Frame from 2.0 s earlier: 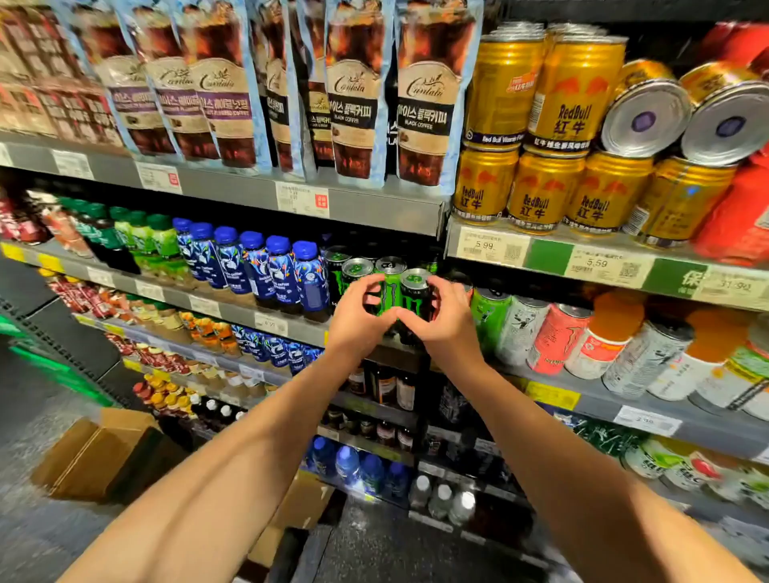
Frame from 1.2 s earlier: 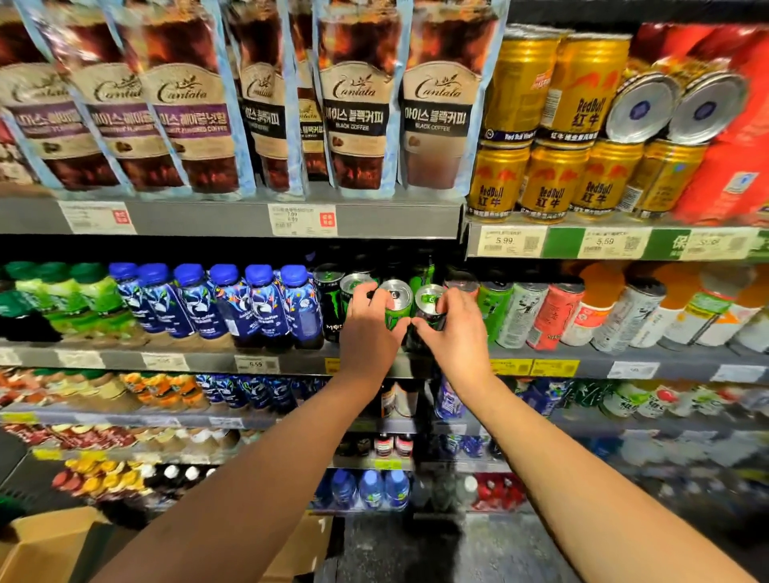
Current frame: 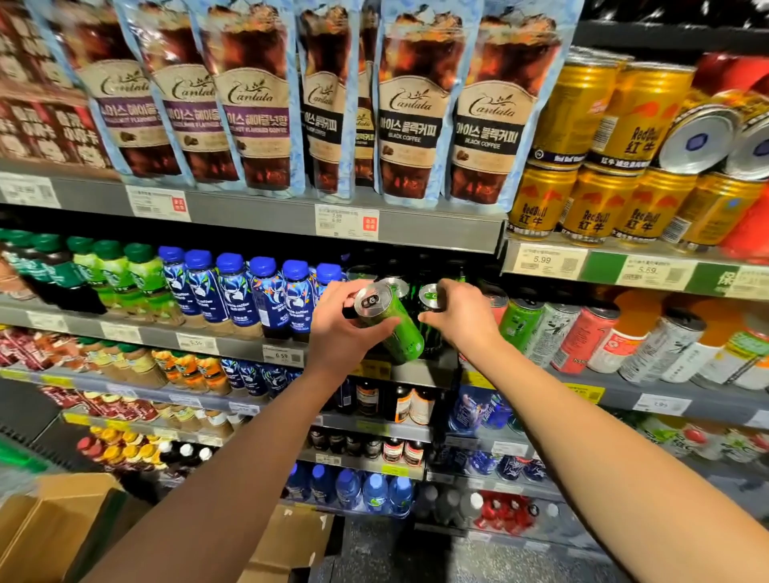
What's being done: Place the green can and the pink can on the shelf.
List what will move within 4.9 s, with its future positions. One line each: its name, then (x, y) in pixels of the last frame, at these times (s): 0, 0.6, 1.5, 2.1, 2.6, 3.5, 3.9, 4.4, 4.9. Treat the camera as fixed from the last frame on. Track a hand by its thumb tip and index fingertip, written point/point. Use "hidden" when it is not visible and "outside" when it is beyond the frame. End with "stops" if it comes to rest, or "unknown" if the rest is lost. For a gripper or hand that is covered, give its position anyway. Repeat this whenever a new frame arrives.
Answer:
green Monster can: (390, 322) (377, 332) (455, 322) (454, 323) (449, 319) (447, 311) stops
pink Monster can: (493, 303) (493, 303) (493, 303) (493, 303) (493, 303) (496, 324) (497, 328) (477, 330) (450, 348)
green Monster can: (519, 323) (519, 323) (519, 323) (519, 323) (519, 323) (531, 328) (529, 331) (524, 331) (485, 323)
left hand: (396, 320)/(377, 288) (390, 325)/(366, 300) (478, 321)/(444, 297) (477, 310)/(434, 285) (466, 311)/(435, 285) (494, 333)/(483, 319) (508, 342)/(479, 301) (479, 325)/(452, 302) (456, 338)/(432, 310)
right hand: (418, 316)/(440, 291) (417, 316)/(430, 278) (510, 327)/(505, 329) (531, 328)/(524, 318) (529, 325)/(534, 300) (517, 340)/(541, 338) (517, 347)/(541, 313) (512, 337)/(535, 309) (475, 318)/(501, 294)

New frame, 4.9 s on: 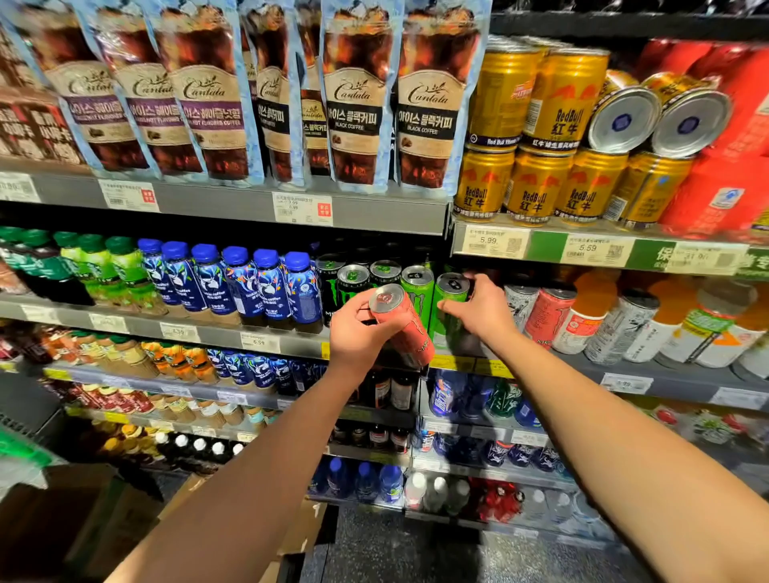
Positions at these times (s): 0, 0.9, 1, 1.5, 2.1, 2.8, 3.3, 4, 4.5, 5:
pink Monster can: (402, 326) (483, 324) (491, 318) (503, 309) (506, 306) (515, 303) stops
white Monster can: (519, 304) (519, 304) (519, 304) (519, 304) (519, 304) (519, 304) (528, 313) (516, 323) (517, 332) (500, 334)
pink Monster can: (547, 317) (547, 317) (547, 317) (547, 317) (547, 317) (547, 317) (562, 321) (583, 324) (567, 317) (541, 317)
left hand: (409, 316)/(391, 292) (493, 324)/(482, 297) (502, 320)/(481, 293) (511, 302)/(468, 287) (508, 302)/(470, 286) (522, 316)/(515, 290) (532, 317)/(523, 307) (537, 334)/(510, 295) (528, 331)/(501, 299) (512, 334)/(480, 301)
right hand: (438, 301)/(466, 279) (508, 321)/(511, 309) (522, 323)/(519, 312) (563, 328)/(548, 326) (565, 326)/(564, 325) (566, 324)/(573, 304) (567, 322)/(569, 298) (561, 334)/(586, 301) (540, 320)/(556, 296) (515, 306)/(524, 298)

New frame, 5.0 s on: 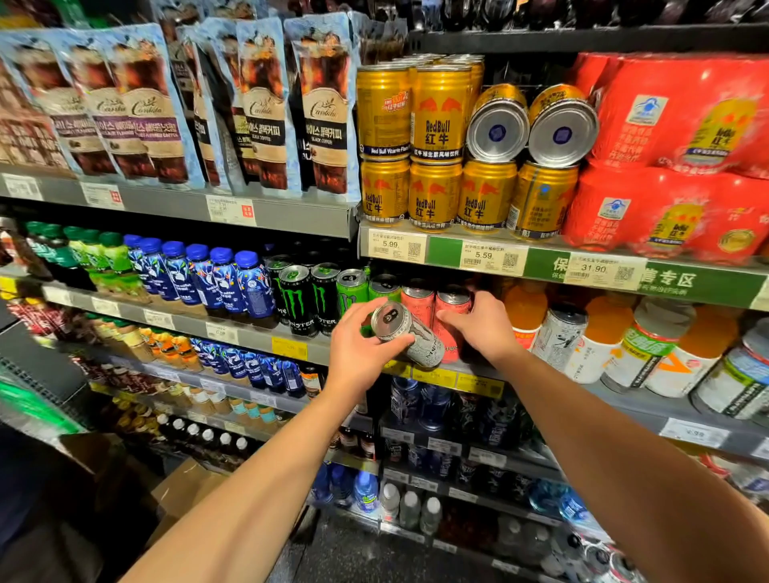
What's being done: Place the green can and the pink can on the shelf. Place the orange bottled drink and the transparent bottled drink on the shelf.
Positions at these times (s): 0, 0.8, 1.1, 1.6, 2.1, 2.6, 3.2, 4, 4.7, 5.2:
white Monster can: (408, 335) (460, 333) (465, 333) (480, 328) stops
orange drink bottle: (524, 315) (524, 315) (524, 315) (524, 315) (524, 315) (516, 323) (528, 324) (543, 320) (544, 334) (475, 355)
white Monster can: (558, 338) (558, 338) (558, 338) (558, 338) (558, 338) (558, 338) (563, 341) (600, 363) (615, 367) (557, 339)
left hand: (412, 335)/(388, 302) (473, 344)/(455, 306) (484, 340)/(461, 307) (498, 326)/(467, 297) (496, 323)/(478, 298) (520, 348)/(505, 307) (547, 344)/(517, 303) (561, 332)/(524, 312) (571, 351)/(531, 319) (499, 367)/(458, 350)
right hand: (439, 312)/(455, 305) (506, 335)/(499, 327) (526, 347)/(518, 340) (531, 351)/(524, 346) (540, 364)/(533, 365) (551, 352)/(552, 345) (566, 344)/(581, 329) (594, 370)/(643, 349) (606, 374)/(659, 354) (552, 333)/(576, 316)

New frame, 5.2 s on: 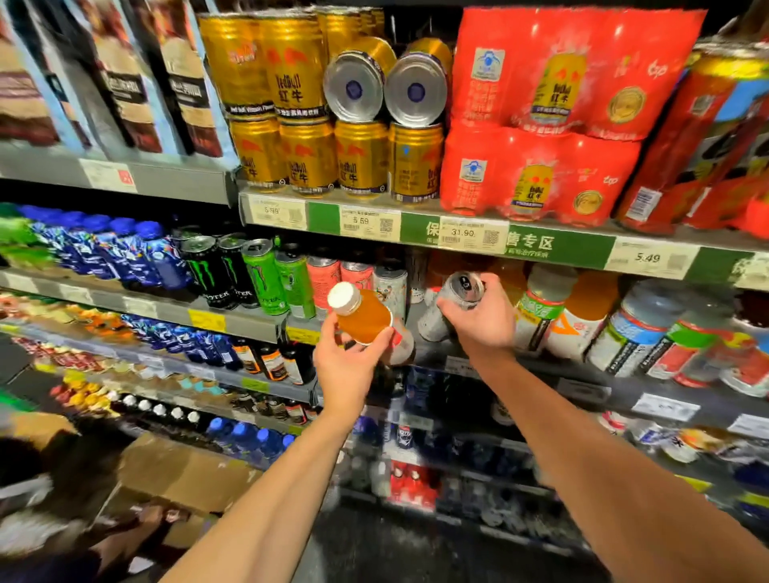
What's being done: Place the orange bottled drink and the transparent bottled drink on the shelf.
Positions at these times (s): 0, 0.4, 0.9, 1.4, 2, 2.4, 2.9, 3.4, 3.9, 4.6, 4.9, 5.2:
orange drink bottle: (370, 322) (344, 315) (355, 316) (395, 315) (454, 298) stops
white Monster can: (451, 305) (423, 305) (420, 302) (415, 298) stops
clear bottle with green label: (541, 309) (541, 309) (541, 309) (541, 309) (541, 309) (541, 309) (541, 309) (541, 309) (540, 305) (542, 312) (532, 318) (517, 328)
orange drink bottle: (582, 316) (582, 316) (582, 316) (582, 316) (582, 316) (582, 316) (582, 316) (582, 316) (577, 304) (575, 300) (570, 300) (553, 310)
left hand: (388, 333)/(353, 318) (357, 320)/(337, 309) (361, 323)/(342, 309) (410, 326)/(387, 307) (482, 302)/(441, 289) (485, 300)/(442, 288) (483, 304)/(441, 295) (554, 329)/(527, 286) (564, 317)/(536, 297) (568, 323)/(525, 292) (557, 333)/(516, 291) (536, 340)/(492, 306)
right hand: (441, 299)/(467, 282) (410, 289)/(443, 279) (403, 300)/(437, 282) (474, 303)/(464, 292) (518, 323)/(510, 318) (515, 329)/(509, 324) (524, 340)/(513, 340) (564, 328)/(597, 309) (566, 317)/(594, 310) (580, 324)/(596, 303) (569, 315)/(597, 300) (553, 324)/(580, 296)

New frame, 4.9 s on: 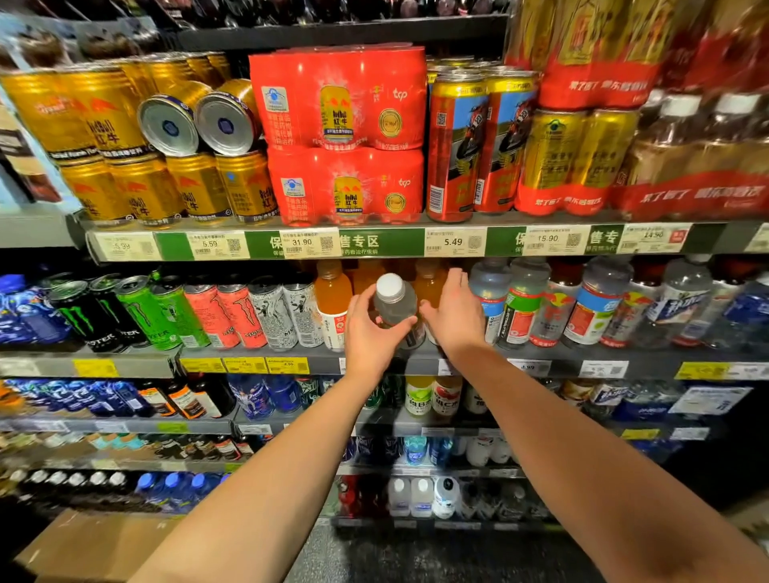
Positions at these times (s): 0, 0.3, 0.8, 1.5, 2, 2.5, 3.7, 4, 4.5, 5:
clear bottle with green label: (395, 309) (380, 320) (344, 322) (367, 327) (430, 305) (456, 300) (474, 291) stops
orange drink bottle: (430, 288) (419, 300) (409, 300) stops
clear bottle with blue label: (489, 301) (489, 301) (489, 301) (489, 301) (489, 301) (489, 301) (486, 300) (492, 303) (495, 312) (473, 320)
clear bottle with green label: (524, 303) (524, 303) (524, 303) (524, 303) (524, 303) (524, 303) (526, 297) (533, 297) (543, 303) (543, 306)
left hand: (415, 318)/(378, 287) (394, 327)/(356, 304) (348, 321)/(315, 304) (374, 339)/(348, 312) (443, 311)/(399, 294) (470, 291)/(417, 276) (504, 301)/(466, 272) (515, 302)/(481, 280) (527, 320)/(489, 288) (503, 320)/(453, 307)
right hand: (427, 301)/(447, 285) (416, 311)/(434, 283) (396, 300)/(419, 290) (428, 325)/(439, 309) (480, 324)/(471, 322) (491, 324)/(488, 323) (522, 300)/(542, 275) (522, 296)/(552, 275) (526, 313)/(553, 281) (525, 320)/(548, 288)

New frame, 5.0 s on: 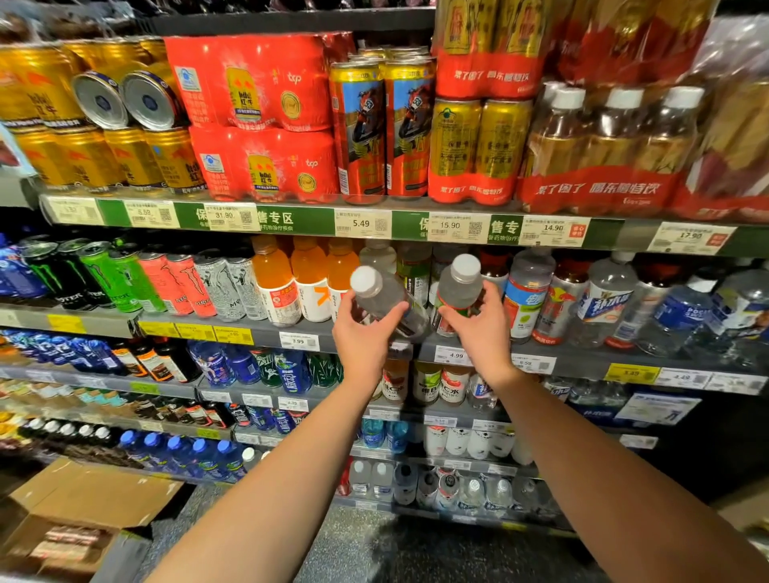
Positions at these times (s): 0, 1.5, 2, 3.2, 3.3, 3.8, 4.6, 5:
clear bottle with blue label: (388, 303) (420, 302) (449, 292) (452, 289) (452, 288) (453, 280) stops
clear bottle with green label: (458, 295) (417, 276) stops
clear bottle with blue and red label: (525, 295) (525, 295) (525, 295) (525, 295) (525, 295) (525, 295) (524, 293) (561, 314)
left hand: (406, 303)/(369, 288) (438, 308)/(411, 297) (475, 288)/(430, 288) (467, 285)/(436, 263) (464, 284)/(438, 267) (500, 288)/(476, 265) (498, 300)/(475, 273) (503, 300)/(471, 272)
right hand: (439, 307)/(466, 278) (470, 324)/(473, 318) (507, 323)/(506, 320) (493, 328)/(484, 333) (494, 329)/(484, 333) (516, 302)/(552, 281) (510, 296)/(551, 279) (548, 312)/(579, 304)

